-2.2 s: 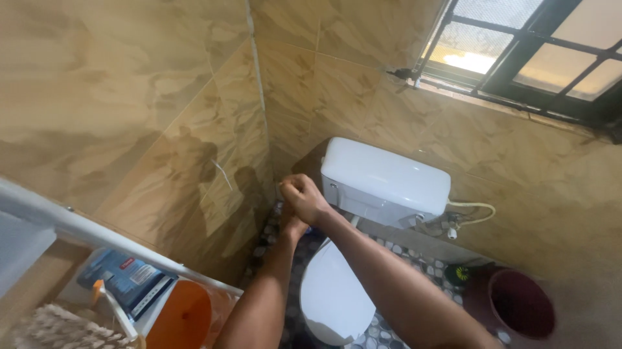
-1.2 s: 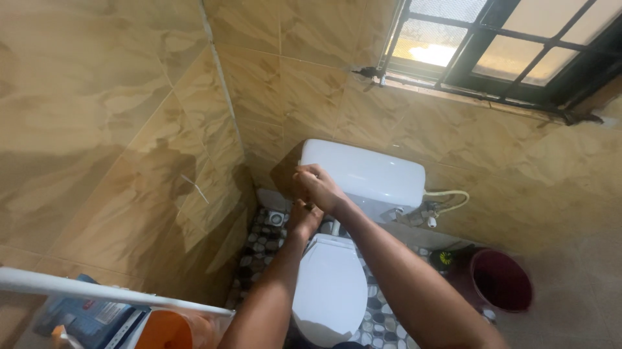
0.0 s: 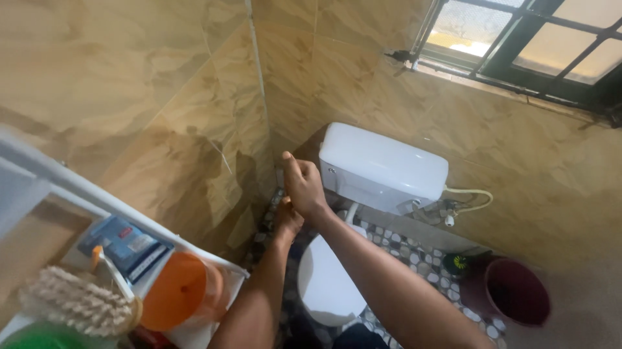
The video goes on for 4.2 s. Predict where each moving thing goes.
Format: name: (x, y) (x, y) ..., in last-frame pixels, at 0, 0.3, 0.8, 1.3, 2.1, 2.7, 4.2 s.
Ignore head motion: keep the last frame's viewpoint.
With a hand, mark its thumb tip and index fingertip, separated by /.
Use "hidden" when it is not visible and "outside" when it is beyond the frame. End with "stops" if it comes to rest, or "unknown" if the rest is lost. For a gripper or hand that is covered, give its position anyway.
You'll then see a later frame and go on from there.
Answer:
long-handled blue floor brush: (288, 202) (299, 225) (298, 247) (305, 282) (302, 277) (310, 337) hidden
left hand: (309, 194)/(305, 197) (304, 218)/(304, 222) (312, 230)/(301, 224) (322, 262)/(311, 261) (323, 249)/(319, 244) (321, 289)/(307, 274) (312, 270)/(300, 257)
right hand: (287, 153)/(289, 183) (292, 168)/(296, 197) (296, 222)/(304, 243) (299, 250)/(306, 270) (329, 272)/(333, 294) (292, 304)/(304, 310) (295, 315)/(306, 334)

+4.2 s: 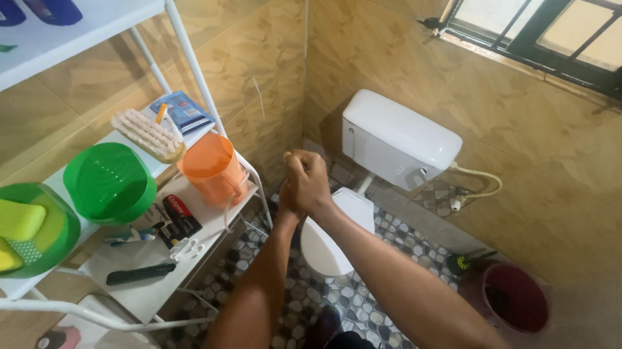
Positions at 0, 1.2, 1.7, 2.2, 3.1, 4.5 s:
long-handled blue floor brush: hidden (284, 194) (284, 220) (253, 254) (184, 275) (213, 284)
left hand: (311, 181)/(304, 172) (309, 186)/(301, 182) (304, 217)/(300, 228) (268, 217)/(268, 217) (226, 256)/(228, 246) (247, 268)/(242, 270)
right hand: (289, 155)/(294, 176) (282, 161)/(285, 182) (266, 168)/(280, 188) (214, 207)/(216, 221) (163, 272)/(177, 285) (184, 292)/(204, 299)

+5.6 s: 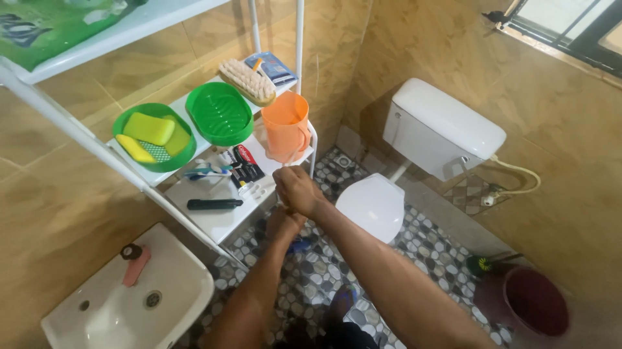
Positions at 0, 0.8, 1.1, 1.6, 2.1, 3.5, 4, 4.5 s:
long-handled blue floor brush: (291, 215) (254, 238) (275, 246) (286, 227) (314, 235) (360, 273) (375, 337) (358, 315)
left hand: (306, 207)/(296, 212) (280, 228)/(275, 238) (286, 237)/(273, 232) (302, 216)/(298, 215) (329, 227)/(327, 240) (362, 252)/(359, 251) (367, 290)/(355, 279) (363, 291)/(354, 288)
right hand: (280, 173)/(284, 191) (244, 216)/(258, 230) (242, 207)/(252, 224) (261, 203)/(279, 221) (301, 187)/(307, 206) (363, 248)/(377, 271) (362, 316)/(383, 325) (353, 305)/(368, 324)

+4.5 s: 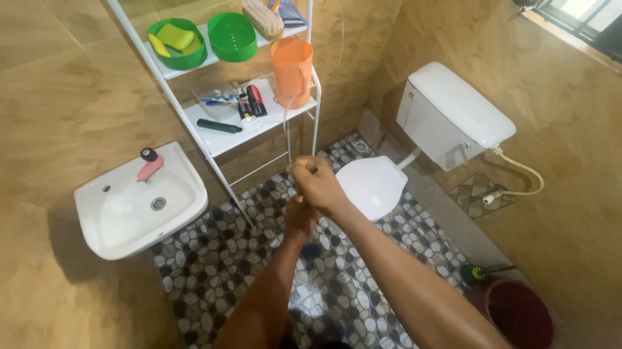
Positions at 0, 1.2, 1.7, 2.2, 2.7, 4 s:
long-handled blue floor brush: (305, 204) (243, 167) (265, 179) (292, 151) (313, 198) (200, 192)
left hand: (322, 203)/(316, 202) (257, 167)/(262, 170) (273, 160)/(268, 151) (304, 147)/(303, 149) (313, 168)/(304, 160) (215, 188)/(215, 186)
right hand: (291, 168)/(300, 185) (235, 148)/(241, 160) (237, 137)/(247, 141) (273, 98)/(280, 116) (290, 145)/(296, 154) (177, 202)/(185, 200)

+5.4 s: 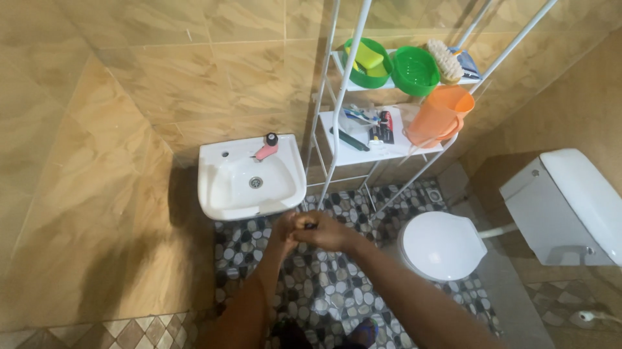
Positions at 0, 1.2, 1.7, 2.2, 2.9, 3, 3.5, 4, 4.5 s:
long-handled blue floor brush: (303, 226) (239, 242) (227, 226) (232, 269) (230, 326) (231, 330) outside outside outside
left hand: (306, 223)/(301, 220) (276, 226)/(273, 221) (252, 223)/(237, 218) (262, 257)/(246, 246) (255, 290)/(258, 278) (256, 300)/(251, 289) (252, 321)/(242, 301) (246, 325)/(232, 308) (251, 327)/(255, 327)
right hand: (293, 235)/(301, 238) (236, 254)/(234, 254) (203, 237)/(225, 237) (225, 281)/(242, 276) outside outside outside outside outside

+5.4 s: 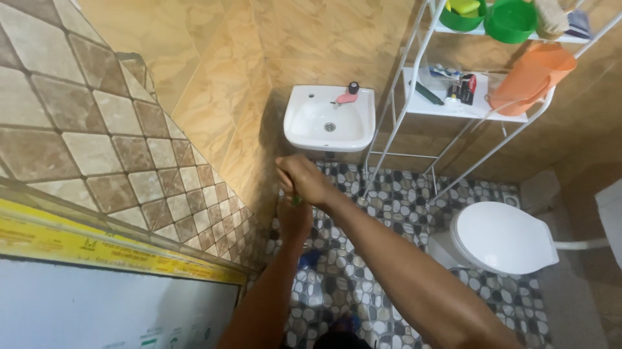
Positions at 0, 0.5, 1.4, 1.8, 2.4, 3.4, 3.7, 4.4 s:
long-handled blue floor brush: (296, 202) (302, 183) (347, 184) (349, 184) (349, 200) (321, 197) (331, 198) (308, 195)
left hand: (308, 194)/(302, 195) (322, 179)/(319, 177) (360, 189)/(351, 190) (360, 170)/(357, 161) (357, 186)/(356, 178) (348, 192)/(344, 185) (341, 196)/(337, 200) (320, 206)/(311, 194)
right hand: (280, 159)/(294, 183) (316, 165)/(316, 180) (341, 115)/(339, 148) (353, 119)/(351, 150) (349, 140)/(350, 161) (333, 172)/(339, 188) (328, 155)/(331, 178) (296, 195)/(303, 209)

